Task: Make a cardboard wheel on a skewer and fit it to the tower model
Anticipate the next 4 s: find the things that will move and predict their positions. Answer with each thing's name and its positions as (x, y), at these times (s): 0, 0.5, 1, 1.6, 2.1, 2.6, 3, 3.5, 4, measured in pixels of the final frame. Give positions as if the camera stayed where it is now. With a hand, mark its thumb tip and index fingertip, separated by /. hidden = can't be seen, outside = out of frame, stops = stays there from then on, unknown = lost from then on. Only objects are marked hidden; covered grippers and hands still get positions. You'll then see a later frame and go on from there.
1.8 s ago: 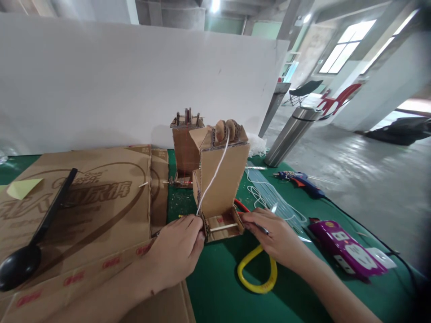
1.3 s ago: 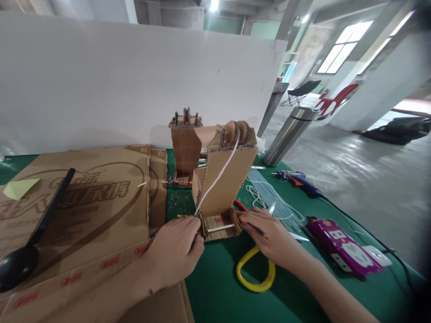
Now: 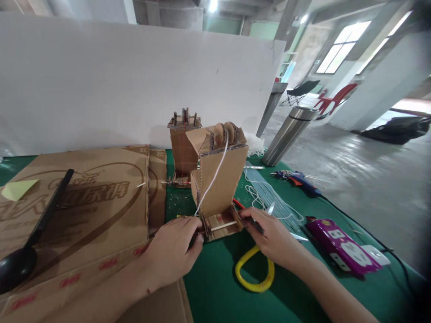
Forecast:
cardboard tower model with pulley and white string: (218, 181) (213, 185) (207, 185) (208, 185) (217, 185) (206, 183) (210, 182) stops
wooden skewer with small cardboard wheel: (222, 227) (223, 229) (223, 228) (222, 230) (221, 231) (210, 232) hidden hidden hidden
left hand: (198, 234)/(200, 237) (195, 245)/(209, 230) (197, 241)/(210, 234) (198, 239)/(210, 233) (195, 241)/(208, 235) (195, 240)/(207, 233) (195, 240)/(206, 232) (194, 239)/(203, 234) (194, 239)/(204, 235)
right hand: (245, 219)/(239, 222) (245, 220)/(239, 224) (246, 219)/(240, 219) (244, 221)/(238, 225) (242, 224)/(238, 229) (223, 238)/(215, 236) (214, 232)/(212, 239) (212, 233)/(209, 239) (212, 238)/(207, 238)

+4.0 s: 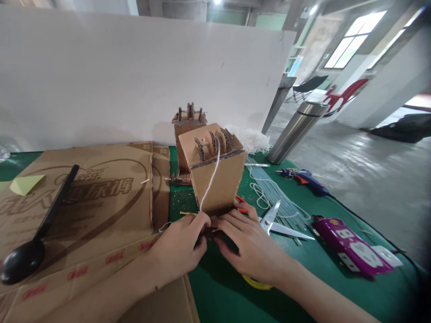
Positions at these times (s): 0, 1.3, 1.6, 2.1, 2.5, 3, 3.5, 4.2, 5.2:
cardboard tower model with pulley and white string: (216, 179) (210, 180) (209, 179) (207, 178) (208, 178) (205, 178) (208, 177) (205, 176) (204, 176)
left hand: (199, 236)/(208, 232) (197, 236)/(207, 235) (196, 236)/(205, 233) (192, 237)/(202, 230) (191, 237)/(201, 229) (196, 233)/(197, 230) (196, 229)/(202, 224) stops
right hand: (217, 235)/(212, 234) (252, 209)/(243, 214) (239, 226)/(237, 213) (239, 225)/(237, 218) (238, 225)/(239, 224) (238, 225)/(245, 228) (237, 226)/(245, 226) (245, 217)/(235, 207) (246, 210)/(237, 212)

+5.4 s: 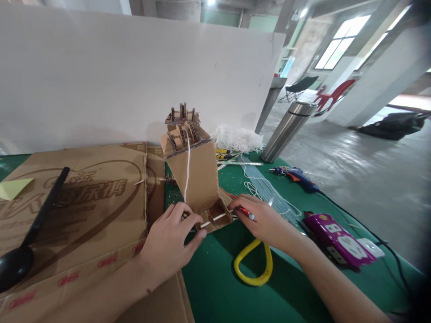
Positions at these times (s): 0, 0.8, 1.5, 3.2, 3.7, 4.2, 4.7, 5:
wooden skewer with small cardboard wheel: (212, 221) (210, 220) (215, 251) (233, 241) (231, 235) (231, 233) (232, 230) (232, 229)
blue hot glue gun: (298, 177) (298, 177) (298, 177) hidden hidden (284, 277) stops
left hand: (200, 228)/(200, 225) (183, 218)/(184, 232) (189, 237)/(189, 249) (202, 246)/(203, 255) (200, 242)/(199, 252) (201, 241)/(199, 252) (200, 239)/(199, 248) (200, 238)/(200, 244)
right hand: (237, 209)/(230, 213) (232, 222)/(222, 211) (273, 185)/(272, 183) unknown

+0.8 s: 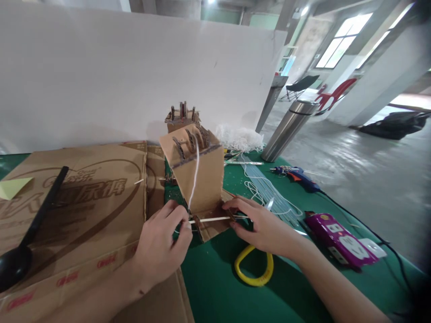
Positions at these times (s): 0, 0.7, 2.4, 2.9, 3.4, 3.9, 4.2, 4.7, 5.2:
wooden skewer with small cardboard wheel: (210, 220) (216, 251) (234, 241) (232, 235) (232, 233) (232, 230) (232, 229) (236, 231) (236, 232)
blue hot glue gun: (298, 177) (298, 177) hidden hidden (286, 279) (284, 277) (286, 278) (285, 277) (290, 279)
left hand: (183, 218)/(184, 232) (189, 237)/(189, 250) (202, 246)/(203, 255) (200, 243)/(199, 252) (201, 241)/(199, 252) (200, 239)/(199, 249) (200, 238)/(200, 244) stops
right hand: (233, 222)/(222, 211) (274, 184)/(272, 183) unknown

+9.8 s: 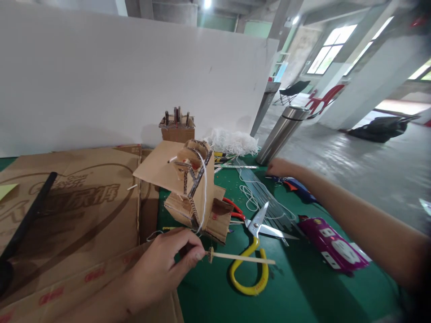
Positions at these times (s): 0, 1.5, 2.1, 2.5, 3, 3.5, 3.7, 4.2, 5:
wooden skewer with small cardboard wheel: (238, 257) (239, 259) (239, 258) (239, 259) (236, 257) (227, 252) (224, 256) (229, 263) (239, 274)
left hand: (199, 247)/(199, 261) (200, 248)/(199, 262) (200, 249)/(199, 263) (201, 248)/(199, 262) (199, 246)/(198, 260) (200, 247)/(200, 258) (201, 250)/(200, 260) (203, 257)/(201, 267) (204, 257)/(205, 269)
right hand: (262, 174)/(263, 172) (271, 175)/(273, 177) (309, 161)/(308, 166) unknown

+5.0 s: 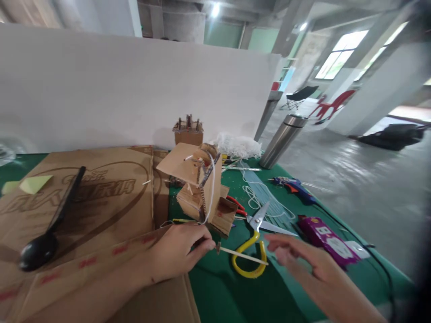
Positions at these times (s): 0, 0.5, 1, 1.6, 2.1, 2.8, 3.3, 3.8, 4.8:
wooden skewer with small cardboard wheel: (240, 255) (229, 247) (225, 248) (226, 245) (226, 245) (225, 245) (221, 250) stops
rounded black case with yellow decoration: (38, 252) (38, 252) (42, 248) (109, 237) (109, 239) (95, 227) (96, 229) (94, 228) (90, 225)
left hand: (210, 241)/(211, 251) (192, 237)/(192, 232) (44, 255)/(40, 244) (112, 241)/(116, 227) (114, 246)/(113, 228) (101, 232)/(91, 223) (87, 241)/(100, 236) unknown
right hand: (273, 247)/(264, 240) (241, 259)/(238, 266) (237, 258)/(227, 258) (241, 254)/(233, 251) (241, 255)/(233, 251) (240, 255)/(232, 253) (237, 257)/(228, 257) (237, 257)/(231, 251) (240, 256)/(233, 253)

